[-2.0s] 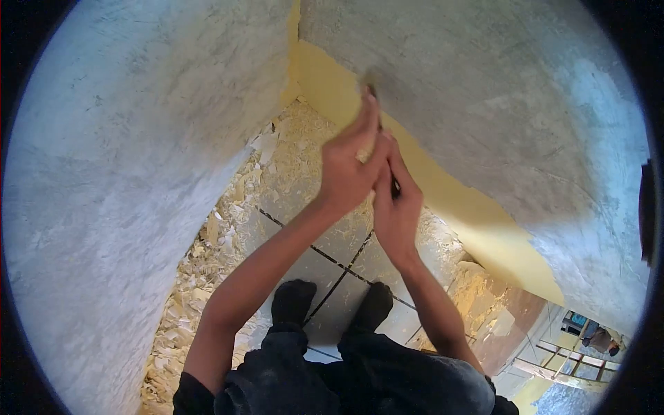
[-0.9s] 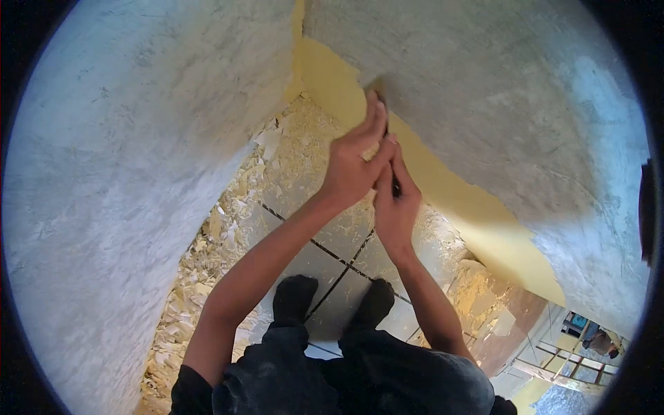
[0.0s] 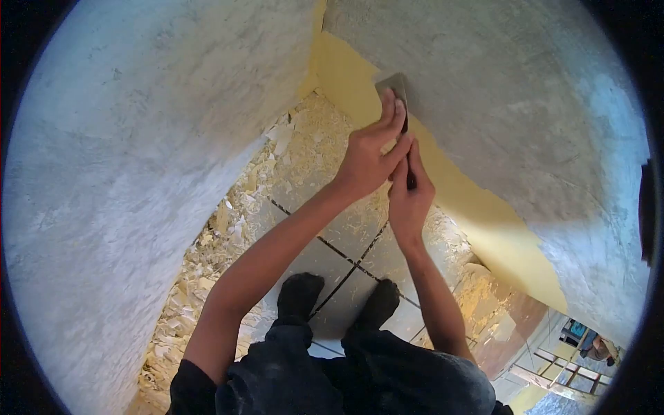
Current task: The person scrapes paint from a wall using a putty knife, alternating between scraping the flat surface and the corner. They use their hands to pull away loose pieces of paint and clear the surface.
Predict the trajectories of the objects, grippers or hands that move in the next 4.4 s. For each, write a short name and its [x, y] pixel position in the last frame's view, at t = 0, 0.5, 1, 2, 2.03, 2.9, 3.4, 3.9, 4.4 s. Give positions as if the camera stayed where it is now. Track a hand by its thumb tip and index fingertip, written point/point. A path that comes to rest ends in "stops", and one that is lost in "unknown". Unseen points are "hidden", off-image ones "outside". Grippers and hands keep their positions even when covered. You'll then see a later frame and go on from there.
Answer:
putty knife with black handle: [405, 127] [407, 130] [403, 127] [405, 117] [400, 118] [399, 115] [394, 106] [401, 110] [404, 122]
left hand: [407, 135]/[401, 101] [410, 138]/[405, 103] [408, 133]/[401, 96] [411, 132]/[404, 93] [411, 133]/[404, 93] [410, 126]/[401, 86] [403, 121]/[393, 83] [408, 128]/[399, 90] [409, 133]/[401, 95]
right hand: [397, 160]/[403, 142] [398, 164]/[403, 146] [399, 160]/[408, 139] [398, 156]/[407, 136] [398, 158]/[408, 138] [396, 151]/[403, 129] [393, 145]/[401, 122] [398, 151]/[408, 128] [392, 156]/[403, 135]

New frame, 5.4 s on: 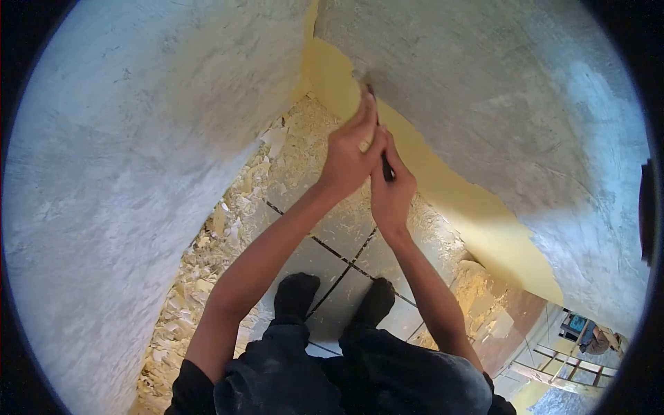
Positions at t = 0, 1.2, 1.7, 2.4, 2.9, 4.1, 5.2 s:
putty knife with black handle: [378, 124] [386, 118] [373, 106] [369, 111] [371, 94] [363, 89] [369, 140]
left hand: [383, 127]/[373, 94] [386, 117]/[375, 80] [381, 112]/[370, 73] [370, 113]/[357, 74] [377, 103]/[368, 68] [369, 95]/[355, 58] [360, 133]/[346, 93]
right hand: [376, 153]/[385, 130] [376, 147]/[386, 123] [370, 140]/[380, 117] [359, 142]/[371, 114] [366, 130]/[379, 106] [365, 126]/[378, 100] [365, 166]/[375, 144]

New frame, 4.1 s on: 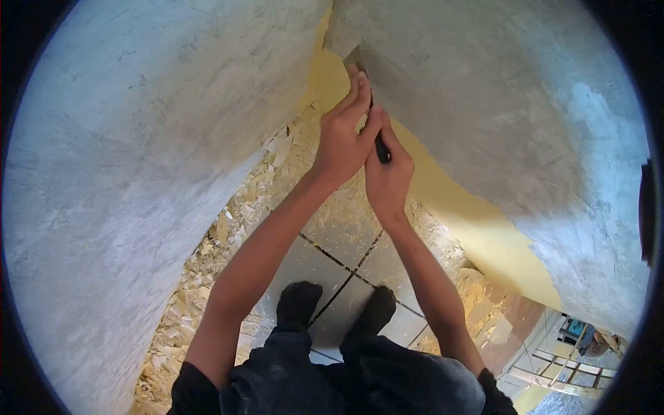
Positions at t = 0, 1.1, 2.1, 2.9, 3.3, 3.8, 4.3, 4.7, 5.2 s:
putty knife with black handle: [371, 103] [376, 153] [376, 225] [401, 223] [448, 196] [444, 203] [448, 197] [449, 206] [441, 194]
left hand: [378, 108]/[365, 71] [367, 146]/[355, 107] [361, 211]/[366, 190] [379, 226]/[385, 218] [368, 222]/[363, 202] [355, 218]/[356, 206] [357, 221]/[353, 207] [363, 220]/[362, 211] [367, 221]/[366, 204]
right hand: [373, 139]/[386, 114] [371, 178]/[381, 156] [381, 248]/[380, 222] [418, 242]/[420, 218] [398, 187]/[409, 179] [383, 204]/[393, 192] [395, 199]/[404, 189] [393, 207]/[406, 199] [391, 191]/[396, 182]

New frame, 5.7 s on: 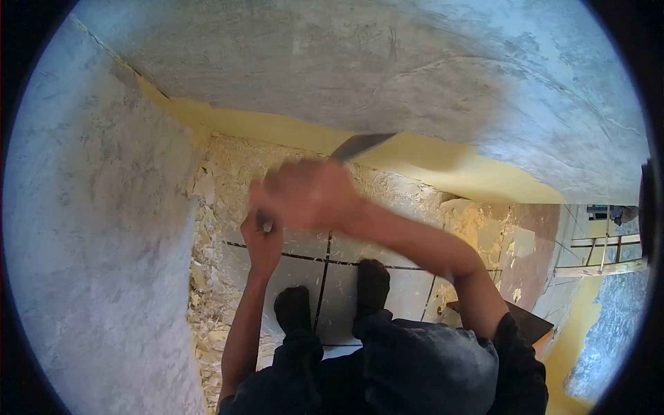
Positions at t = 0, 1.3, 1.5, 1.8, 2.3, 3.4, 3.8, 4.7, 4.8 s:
putty knife with black handle: [327, 168] [318, 161] [321, 180] [330, 180] [331, 179] [295, 223] [307, 213] [290, 212] [293, 211]
left hand: [272, 215]/[261, 201] [275, 213]/[269, 201] [270, 219]/[264, 209] [294, 205]/[294, 182] [310, 183]/[294, 145] [307, 227]/[301, 201] [319, 224]/[319, 213] [305, 214]/[301, 200] [300, 215]/[298, 196]
right hand: [266, 201]/[271, 203] [263, 192]/[256, 184] [261, 220]/[258, 212] [274, 202]/[276, 197] [272, 210]/[273, 200] [276, 222]/[283, 219] [323, 207]/[324, 172] [346, 192]/[348, 161] [331, 203]/[329, 184]

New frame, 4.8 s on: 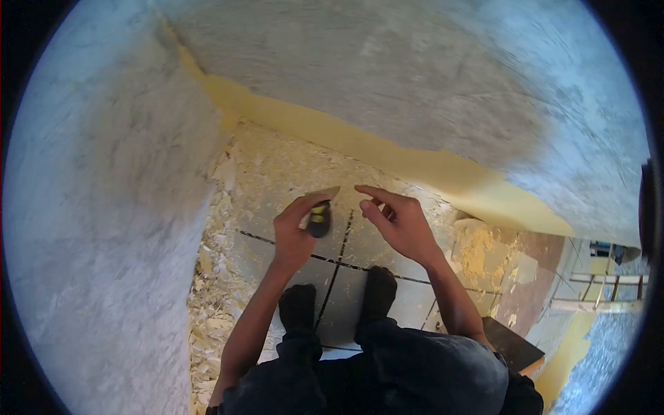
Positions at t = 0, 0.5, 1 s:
putty knife with black handle: [320, 210] [313, 180] [308, 140]
left hand: [326, 215]/[327, 195] [309, 191]/[318, 168] [309, 138]/[288, 105]
right hand: [362, 207]/[360, 188] [338, 218]/[340, 185] [317, 153]/[308, 138]

